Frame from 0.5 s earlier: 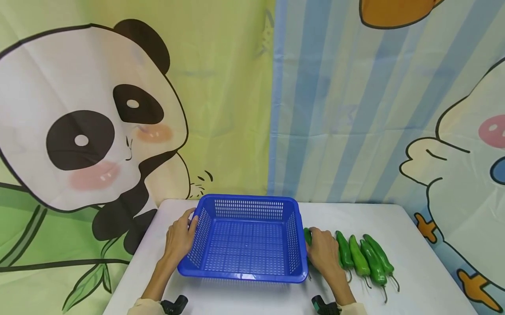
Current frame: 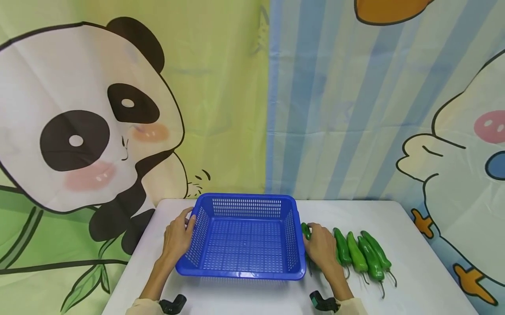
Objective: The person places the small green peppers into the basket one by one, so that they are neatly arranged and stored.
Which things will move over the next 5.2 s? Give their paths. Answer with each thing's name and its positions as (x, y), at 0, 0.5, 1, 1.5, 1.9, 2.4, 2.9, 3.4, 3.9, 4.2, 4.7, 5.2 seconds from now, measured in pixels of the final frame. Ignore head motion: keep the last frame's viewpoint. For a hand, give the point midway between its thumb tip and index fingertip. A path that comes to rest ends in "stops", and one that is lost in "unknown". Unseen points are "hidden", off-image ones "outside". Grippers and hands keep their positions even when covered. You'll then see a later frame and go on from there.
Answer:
dark green pepper: (306, 236) (309, 234) (313, 232) (315, 232) (317, 231) (319, 228) (319, 229) (317, 227) (316, 228) (315, 227) (312, 226) (308, 226)
right hand: (304, 230) (309, 225) (315, 222) (317, 224) (319, 222) (322, 221) (322, 220) (319, 218) (319, 219) (317, 218) (315, 216) (309, 216)

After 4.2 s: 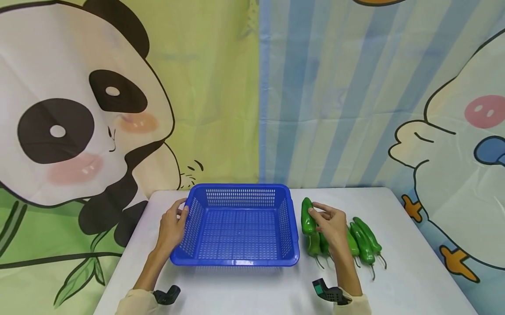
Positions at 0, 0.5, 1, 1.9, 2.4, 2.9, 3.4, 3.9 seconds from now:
dark green pepper: (308, 216) (305, 215) (301, 215) (289, 216) (281, 216) (273, 218) (269, 219) (261, 221)
right hand: (311, 207) (308, 205) (303, 205) (290, 205) (283, 206) (275, 208) (270, 209) (264, 209)

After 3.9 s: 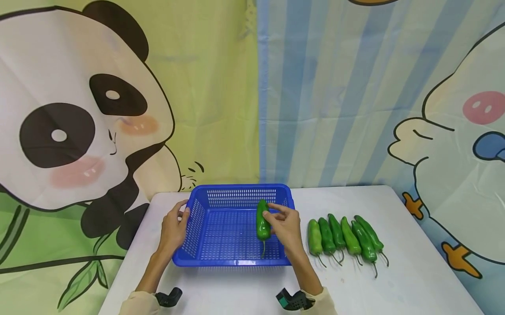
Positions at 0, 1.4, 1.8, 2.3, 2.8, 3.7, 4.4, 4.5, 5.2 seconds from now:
dark green pepper: (263, 220) (243, 223) (238, 223) (236, 223) (233, 223) (229, 221) (222, 221) (221, 221) (214, 223)
right hand: (265, 209) (245, 212) (239, 214) (239, 213) (236, 213) (231, 212) (225, 211) (223, 211) (216, 211)

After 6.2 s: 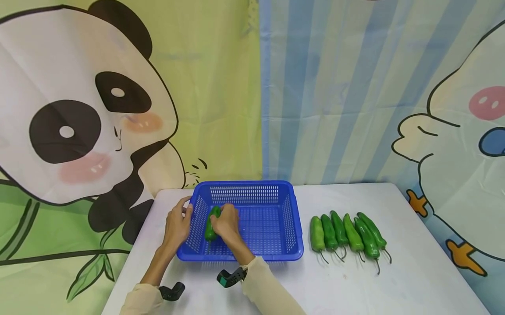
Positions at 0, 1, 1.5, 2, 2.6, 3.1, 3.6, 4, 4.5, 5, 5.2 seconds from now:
right hand: (215, 213) (215, 222) (220, 208) (248, 196) (296, 196) (319, 209) (319, 222) (316, 227) (311, 231) (311, 230) (311, 226)

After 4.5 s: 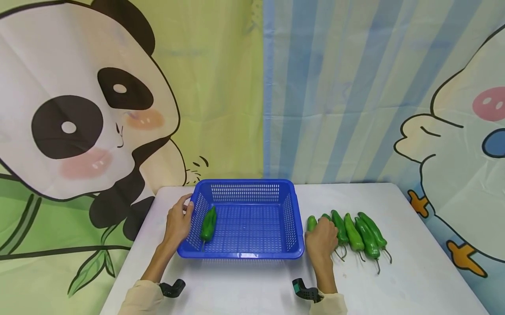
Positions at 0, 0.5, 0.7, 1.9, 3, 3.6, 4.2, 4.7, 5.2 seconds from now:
light green pepper: (312, 229) (311, 229) (310, 228) (316, 221) (321, 217) (319, 215) (314, 213) (304, 211) (294, 211)
right hand: (312, 230) (311, 229) (311, 226) (319, 217) (324, 212) (322, 211) (317, 208) (307, 206) (296, 206)

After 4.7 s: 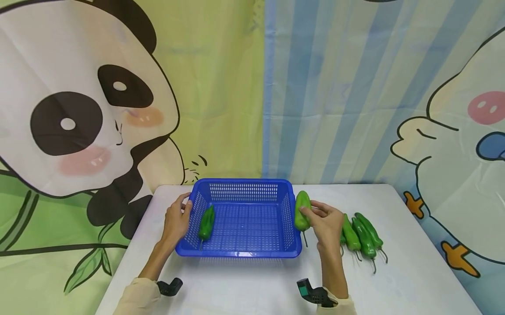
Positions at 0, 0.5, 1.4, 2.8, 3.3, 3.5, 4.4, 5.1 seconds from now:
light green pepper: (302, 211) (292, 210) (273, 211) (249, 213) (243, 213) (242, 212) (232, 216) (222, 219)
right hand: (305, 206) (294, 205) (275, 206) (250, 209) (244, 208) (242, 208) (232, 211) (223, 213)

